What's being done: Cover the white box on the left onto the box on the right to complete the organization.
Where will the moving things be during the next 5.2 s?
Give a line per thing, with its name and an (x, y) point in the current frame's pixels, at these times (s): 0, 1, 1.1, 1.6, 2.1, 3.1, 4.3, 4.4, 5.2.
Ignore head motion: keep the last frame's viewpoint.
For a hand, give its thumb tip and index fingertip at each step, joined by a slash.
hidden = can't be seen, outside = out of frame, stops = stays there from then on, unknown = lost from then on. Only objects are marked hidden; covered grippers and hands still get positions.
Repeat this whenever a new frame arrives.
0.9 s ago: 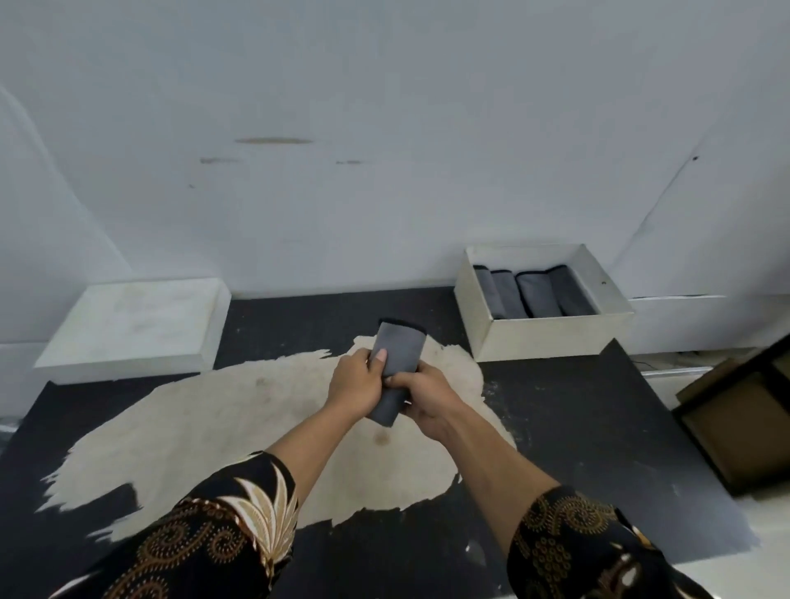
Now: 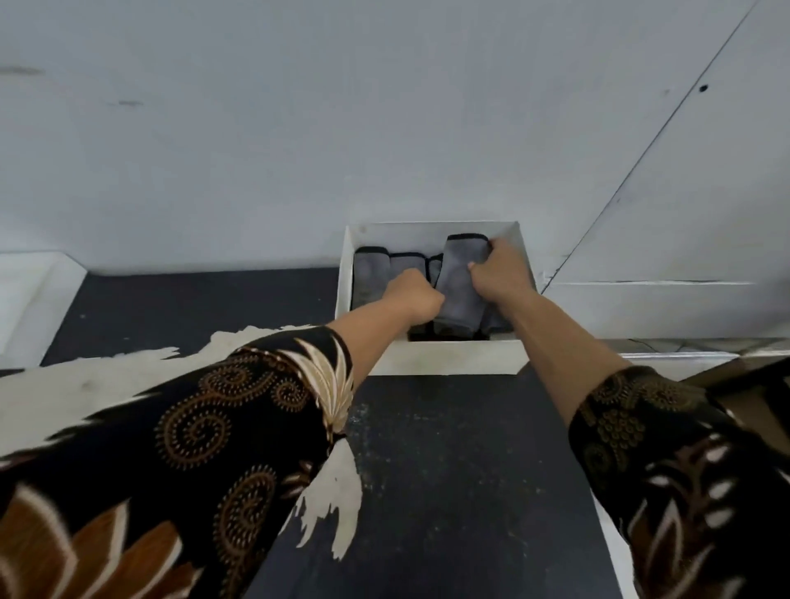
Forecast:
white box lid: (27, 306) (27, 306) (27, 306) (27, 306) (27, 306) (65, 311) (103, 279) (133, 272) (394, 270)
left hand: (433, 301)/(425, 304) (369, 290)/(360, 264) (343, 302)/(334, 270) (120, 357)/(109, 305) outside outside outside outside (231, 292)/(229, 242)
right hand: (472, 260)/(483, 249) (418, 307)/(446, 278) (400, 315)/(435, 283) (189, 358)/(242, 307) (14, 381)/(64, 322) outside/(42, 300) (11, 303)/(98, 269) (50, 302)/(134, 263) (402, 334)/(492, 296)

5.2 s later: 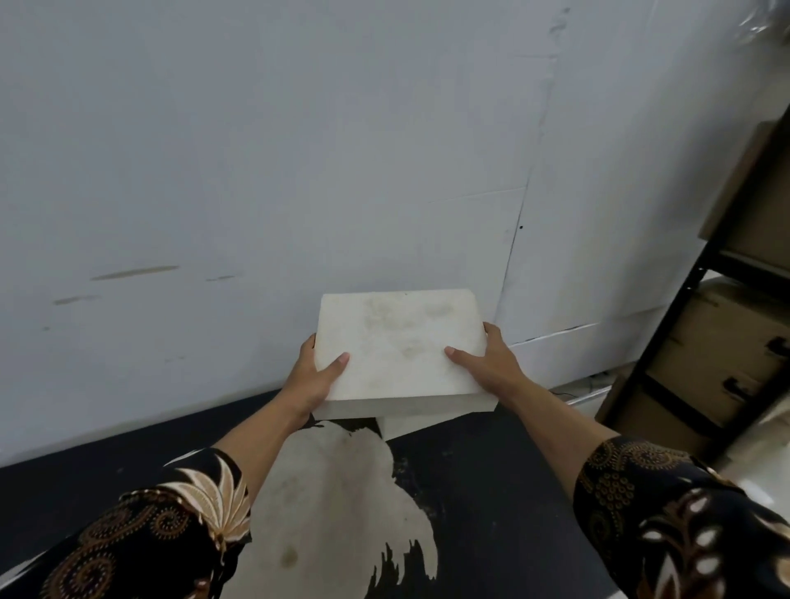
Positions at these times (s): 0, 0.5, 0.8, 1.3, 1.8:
white box lid: (401, 347) (439, 332) stops
left hand: (347, 352)/(325, 334) (401, 339)/(374, 333) (400, 340)/(375, 339) (397, 337)/(382, 341) (397, 341)/(381, 340)
right hand: (448, 346)/(478, 323) (474, 326)/(490, 312) (467, 323)/(478, 311) stops

